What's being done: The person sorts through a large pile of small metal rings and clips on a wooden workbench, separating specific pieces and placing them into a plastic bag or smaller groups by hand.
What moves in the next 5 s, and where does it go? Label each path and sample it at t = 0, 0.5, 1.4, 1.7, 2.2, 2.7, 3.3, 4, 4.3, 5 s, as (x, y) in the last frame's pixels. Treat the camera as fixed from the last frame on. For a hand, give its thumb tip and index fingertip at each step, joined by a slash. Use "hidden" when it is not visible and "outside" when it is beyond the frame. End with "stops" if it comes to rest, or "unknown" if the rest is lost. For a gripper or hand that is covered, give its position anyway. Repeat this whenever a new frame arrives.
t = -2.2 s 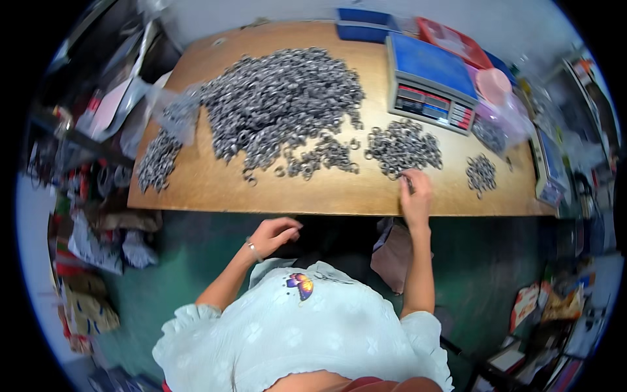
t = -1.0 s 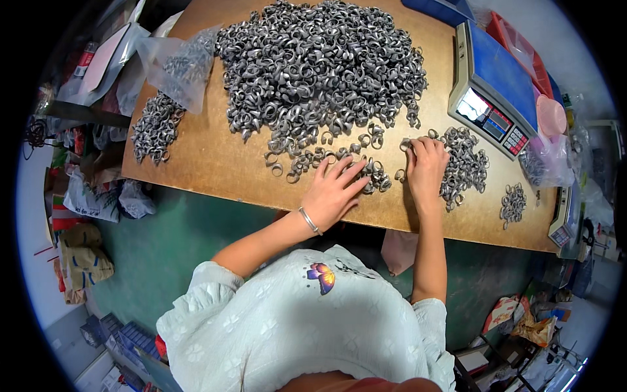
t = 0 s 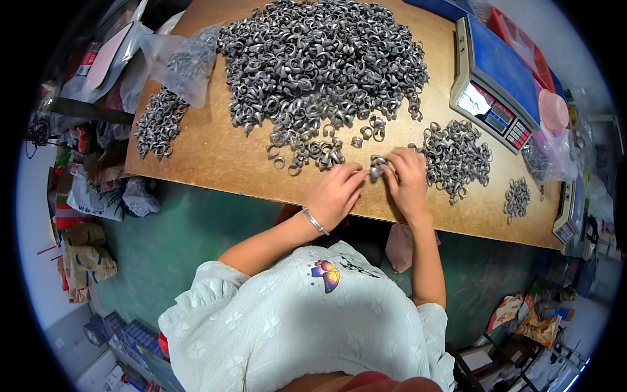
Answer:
small bunch of metal rings: hidden hidden (346, 159) (343, 161) (385, 162) (387, 174) hidden hidden hidden hidden
left hand: (359, 189)/(366, 172) (346, 186)/(350, 173) (342, 184)/(353, 162) (318, 183)/(320, 163) (320, 186)/(322, 171) (324, 188)/(327, 170) (385, 173)/(399, 145) (300, 178)/(298, 162) (299, 176)/(298, 159) (347, 171)/(350, 158)
right hand: (381, 170)/(387, 161) (393, 174)/(397, 156) (382, 149)/(384, 131) (398, 154)/(398, 145) (389, 161)/(394, 154) (410, 155)/(417, 146) (414, 157)/(425, 147) (348, 163)/(350, 150) (380, 161)/(379, 151) (383, 169)/(380, 156)

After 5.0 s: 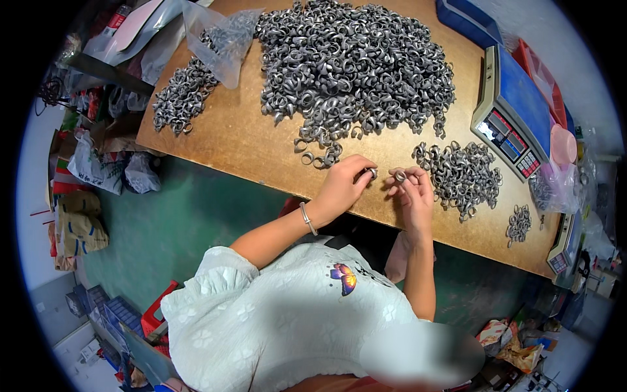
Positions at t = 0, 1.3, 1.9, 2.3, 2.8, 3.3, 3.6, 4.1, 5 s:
silver metal ring: (318, 163) (318, 163) (318, 163) (318, 163) (318, 163) (318, 163) (318, 163) (389, 163) hidden
interlocked metal rings: (371, 172) (374, 190) (348, 177) (358, 191) (319, 209) hidden hidden hidden (298, 201)
left hand: (369, 176)/(374, 164) (376, 192)/(382, 184) (358, 180)/(363, 166) (353, 177)/(369, 176) (327, 195)/(337, 187) (324, 196)/(334, 193) (318, 189)/(327, 186) (324, 196)/(334, 189) (299, 183)/(310, 175)
right hand: (404, 179)/(402, 166) (390, 189)/(385, 191) (393, 174)/(397, 175) (373, 191)/(384, 171) (341, 167)/(344, 154) (359, 170)/(360, 158) (336, 168)/(338, 150) (395, 174)/(406, 161) (315, 170)/(314, 157)

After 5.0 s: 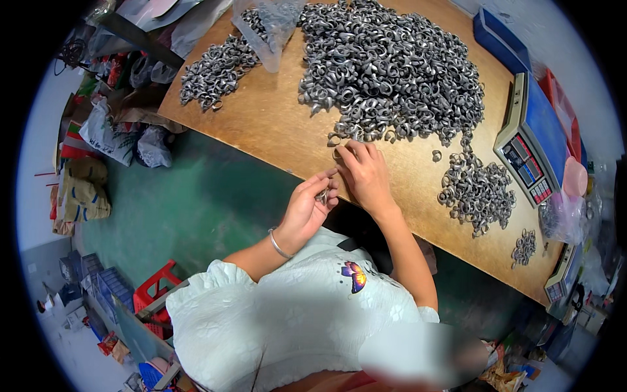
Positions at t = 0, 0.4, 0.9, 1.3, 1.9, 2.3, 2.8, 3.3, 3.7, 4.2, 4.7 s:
silver metal ring: (338, 154) (359, 160) hidden hidden hidden hidden hidden hidden hidden hidden hidden
interlocked metal rings: (322, 196) (329, 190) (337, 184) hidden hidden hidden hidden hidden hidden hidden hidden
left hand: (326, 178)/(337, 172) (324, 174)/(340, 169) (329, 170)/(346, 164) (360, 172)/(370, 162) (351, 156)/(359, 141) (337, 159)/(342, 147) (350, 150)/(346, 114) (357, 166)/(371, 156) (346, 151)/(354, 144) (339, 148)/(348, 135) (375, 177)/(381, 163)
right hand: (343, 168)/(345, 154) (355, 168)/(363, 162) (348, 179)/(348, 173) (367, 171)/(368, 153) (472, 201)/(474, 190) (517, 232)/(521, 229) (513, 199)/(521, 196) (387, 161)/(397, 144) (417, 170)/(426, 157) (438, 157)/(445, 148) (474, 162)/(469, 154)

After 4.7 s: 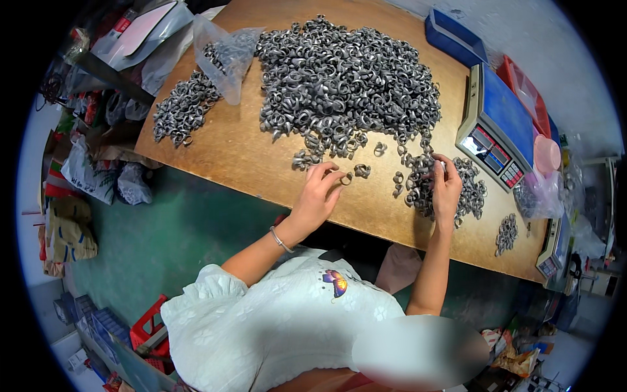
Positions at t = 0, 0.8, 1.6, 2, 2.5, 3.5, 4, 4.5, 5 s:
left hand: (341, 190)/(344, 177) (359, 185)/(370, 171) (372, 153)/(382, 148) (381, 171)/(390, 152) (389, 171)/(397, 152) (312, 166)/(319, 143) (321, 174)/(334, 159) (303, 156)/(307, 139) (295, 161)/(305, 145)
right hand: (436, 161)/(431, 153) (402, 165)/(409, 156) (402, 170)/(413, 158) (446, 176)/(447, 168) (435, 167)/(439, 164) (365, 146)/(381, 126) (337, 167)/(344, 142) (392, 165)/(395, 159) (351, 190)/(354, 177)

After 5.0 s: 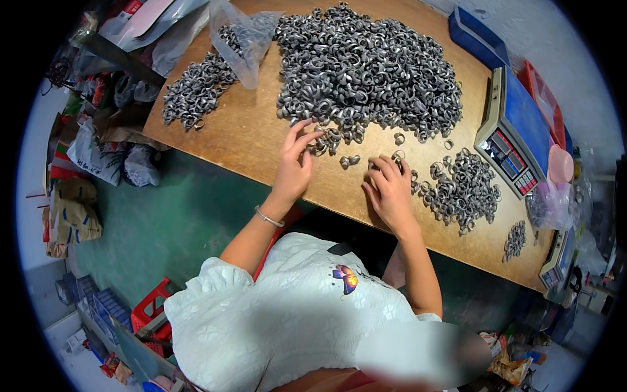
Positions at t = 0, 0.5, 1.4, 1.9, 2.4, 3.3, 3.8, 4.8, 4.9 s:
tangled clump of metal rings: hidden hidden (343, 164) (340, 165) (329, 146) (309, 144) (324, 155) (322, 157) (320, 158)
left hand: (312, 150)/(323, 134) (320, 163)/(333, 149) (326, 174)/(334, 158) (337, 175)/(334, 160) (322, 147)/(321, 147) (313, 143)/(315, 140) (312, 151)/(320, 147) stops
right hand: (367, 184)/(371, 171) (415, 168)/(421, 160) (373, 174)/(377, 161) (372, 165)/(377, 155) (375, 168)/(379, 156) (391, 155)/(398, 144) (353, 164)/(355, 156) (379, 169)/(383, 165) (390, 166)/(395, 158)

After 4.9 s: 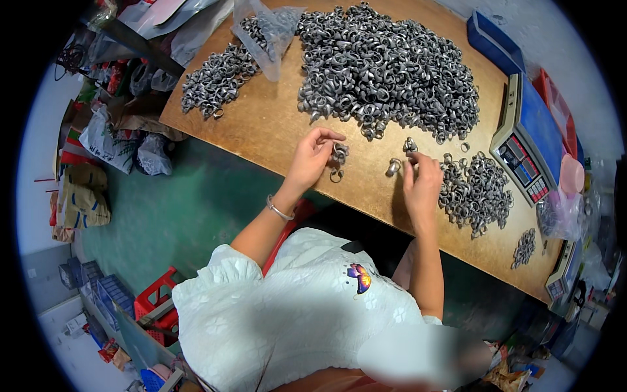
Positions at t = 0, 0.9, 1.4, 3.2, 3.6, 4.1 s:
tangled clump of metal rings: (338, 154) (352, 164) (369, 164) hidden hidden hidden
left hand: (334, 144)/(340, 139) (352, 176)/(358, 154) (360, 171)/(370, 155) (364, 149)/(371, 130) (346, 163)/(345, 142) (342, 145)/(346, 135)
right hand: (407, 165)/(412, 158) (431, 165)/(429, 157) (414, 172)/(420, 157) (391, 150)/(407, 123) (376, 153)/(382, 133) (418, 148)/(424, 140)

